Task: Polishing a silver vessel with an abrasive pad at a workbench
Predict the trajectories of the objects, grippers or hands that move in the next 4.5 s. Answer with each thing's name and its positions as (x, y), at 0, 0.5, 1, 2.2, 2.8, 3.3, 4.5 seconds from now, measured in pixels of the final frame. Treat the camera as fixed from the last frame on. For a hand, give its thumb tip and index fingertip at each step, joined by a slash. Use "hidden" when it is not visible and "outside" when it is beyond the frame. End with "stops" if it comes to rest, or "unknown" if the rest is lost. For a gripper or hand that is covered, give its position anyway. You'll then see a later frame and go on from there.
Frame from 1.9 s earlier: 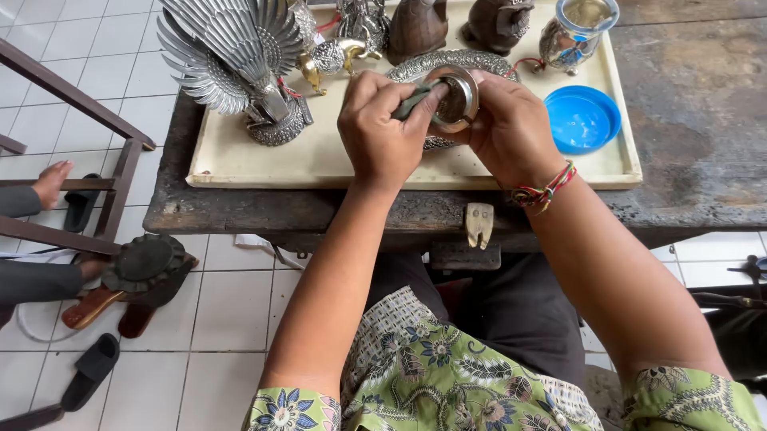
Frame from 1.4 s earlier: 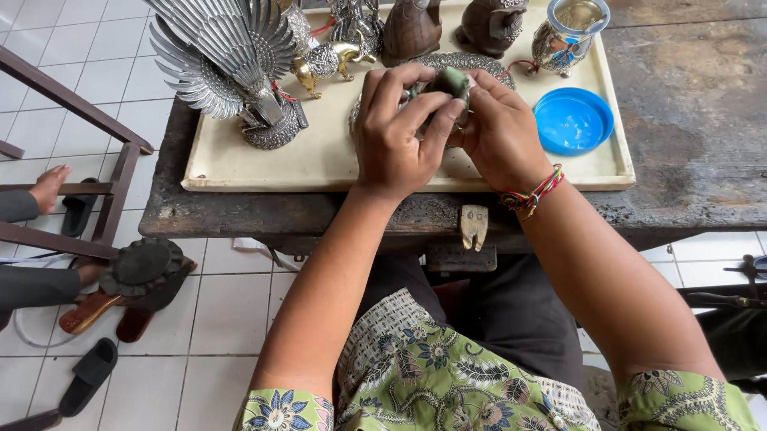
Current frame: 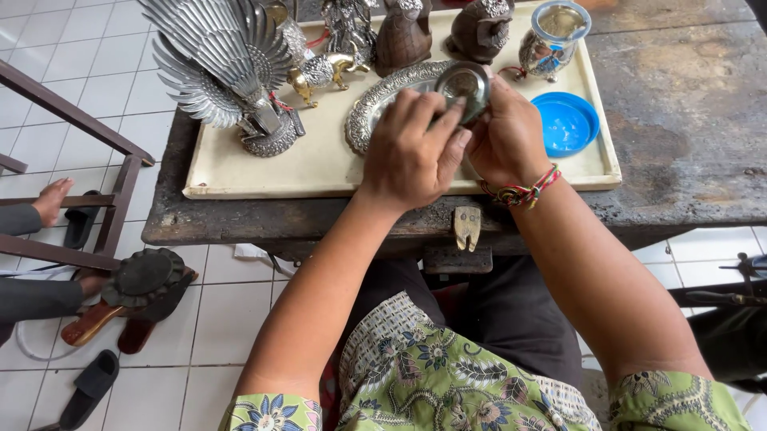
round silver lid: (463, 91) (458, 99) (450, 97) (472, 92) (438, 120) (446, 125) outside
green abrasive pad: (455, 109) (455, 116) hidden (407, 104) (437, 97) (447, 102) (428, 107)
left hand: (468, 134)/(461, 101) (461, 124)/(440, 135) (457, 120)/(449, 125) (415, 93)/(406, 101) (428, 99)/(430, 90) (436, 108)/(436, 102) (427, 109)/(426, 108)
right hand: (482, 73)/(472, 74) (473, 72)/(445, 86) (469, 78)/(450, 86) (496, 68)/(468, 69) (457, 100)/(434, 83) (452, 118)/(441, 100) (568, 9)/(585, 9)

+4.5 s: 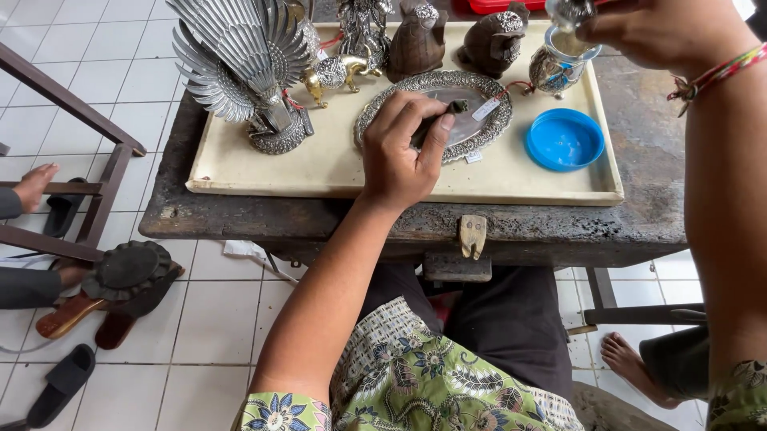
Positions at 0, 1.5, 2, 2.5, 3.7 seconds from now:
round silver lid: (570, 11) hidden hidden (574, 37) (574, 37)
left hand: (446, 115)/(443, 114) (443, 118)/(444, 117) (448, 118)/(448, 116) (443, 115)/(444, 108) (424, 147)/(423, 145)

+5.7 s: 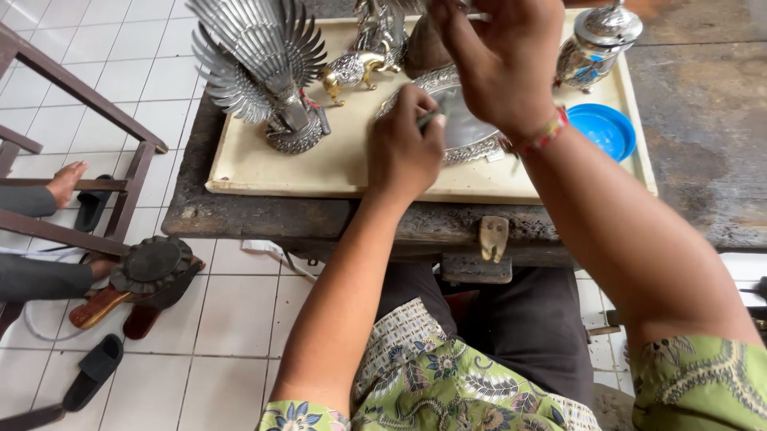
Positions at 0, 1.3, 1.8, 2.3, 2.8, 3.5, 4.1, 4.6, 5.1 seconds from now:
green abrasive pad: (431, 116) hidden (625, 64) (579, 116) (575, 137) (576, 66) (567, 62) (493, 103) (490, 102)
small embossed silver jug: hidden (469, 109) (468, 108) (469, 109) (469, 112) (463, 134) (461, 129) (471, 138) (468, 139)
left hand: (434, 115)/(430, 111) (446, 106)/(457, 102) (449, 112)/(458, 99) (453, 105)/(464, 95) (454, 107)/(464, 98) (433, 128)/(458, 102) (466, 126)/(468, 103) (504, 155)/(466, 113) (498, 152)/(464, 121)
right hand: outside/(460, 14) (493, 111)/(500, 100) (621, 72)/(674, 13) (564, 129)/(581, 125) (546, 158)/(564, 138) (629, 40)/(634, 44) (576, 65)/(611, 57) (528, 121)/(508, 103) (530, 121)/(508, 97)

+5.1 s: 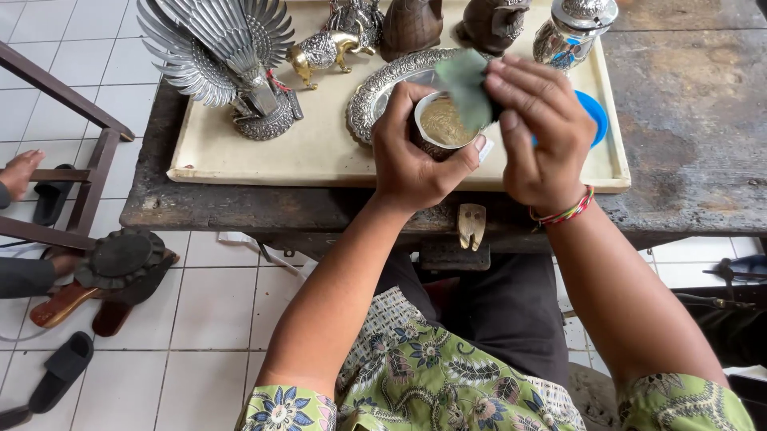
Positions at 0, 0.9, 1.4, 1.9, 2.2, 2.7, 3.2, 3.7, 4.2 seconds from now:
green abrasive pad: (467, 87) (476, 118) (473, 118) (473, 101) (485, 96) (475, 105) (465, 80) (462, 78) (456, 97)
small embossed silver jug: (443, 126) (445, 128) (449, 125) (423, 116) (434, 113) (434, 119) (432, 113) (434, 115) (433, 120)
left hand: (476, 141)/(440, 107) (474, 150)/(444, 122) (475, 144)/(446, 122) (420, 93)/(418, 85) (419, 96)/(426, 59) (445, 94)/(418, 48) (435, 87)/(426, 59) (431, 85)/(421, 63) (427, 84)/(422, 54)
right hand: (508, 108)/(486, 83) (497, 106)/(485, 100) (493, 106)/(480, 100) (491, 122)/(481, 104) (510, 134)/(518, 96) (471, 117)/(470, 121) (462, 98)/(464, 105) (466, 88)/(467, 106) (456, 104)/(453, 117)

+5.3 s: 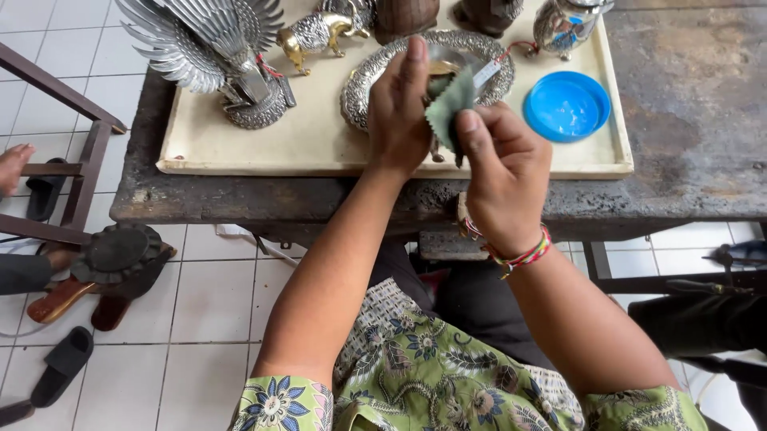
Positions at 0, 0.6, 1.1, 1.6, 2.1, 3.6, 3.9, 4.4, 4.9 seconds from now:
green abrasive pad: (449, 108) (490, 120) (493, 132) (456, 117) (466, 124) (475, 100) (468, 100) (460, 90) (450, 86)
small embossed silver jug: (434, 102) (453, 91) (462, 94) (438, 87) (440, 87) (440, 89) (431, 85) (439, 76) (422, 91)
left hand: (416, 46)/(431, 85) (447, 95)/(436, 88) (448, 94)/(446, 88) (398, 56)/(417, 93) (412, 78)/(424, 95) (418, 84)/(423, 83) (404, 69)/(410, 93) (426, 72)/(427, 90) (381, 47)/(391, 40)
right hand: (466, 115)/(454, 134) (492, 93)/(531, 136) (489, 99)/(519, 148) (464, 133)/(448, 130) (487, 120)/(486, 157) (479, 114)/(486, 128) (482, 125)/(493, 91) (468, 133)/(496, 61) (420, 176)/(427, 99)

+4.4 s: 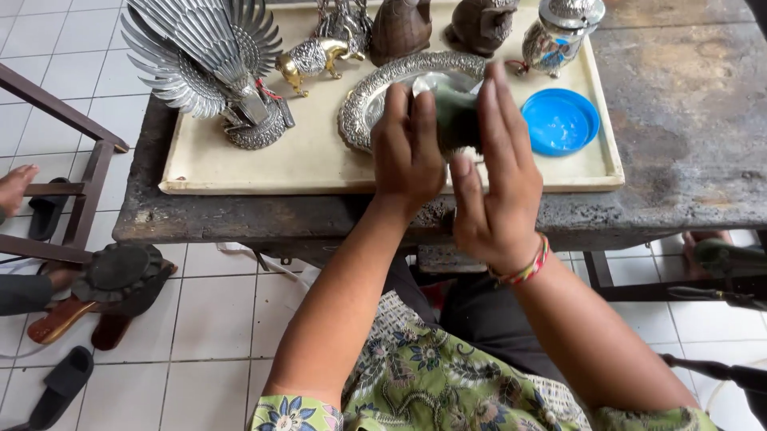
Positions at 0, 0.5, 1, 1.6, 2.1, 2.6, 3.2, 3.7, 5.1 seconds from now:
green abrasive pad: (455, 116) (445, 111) (440, 116) (461, 108) (452, 145) (458, 141) (477, 142) (467, 145) (504, 140)
small embossed silver jug: (435, 102) (420, 114) (423, 111) (443, 121) (431, 110) (440, 114) (446, 114) (443, 111) (446, 121)
left hand: (423, 99)/(424, 114) (380, 75)/(389, 66) (385, 77)/(411, 94) (411, 87)/(427, 103) (379, 79)/(434, 89) (403, 92)/(423, 113) (425, 105)/(427, 120) (411, 96)/(417, 118) (471, 149)/(434, 112)
right hand: (464, 156)/(488, 89) (419, 197)/(424, 124) (426, 186)/(455, 107) (456, 170)/(479, 78) (472, 167)/(474, 143) (493, 139)/(476, 137) (501, 129)/(485, 141) (486, 141)/(472, 146) (531, 111)/(542, 104)

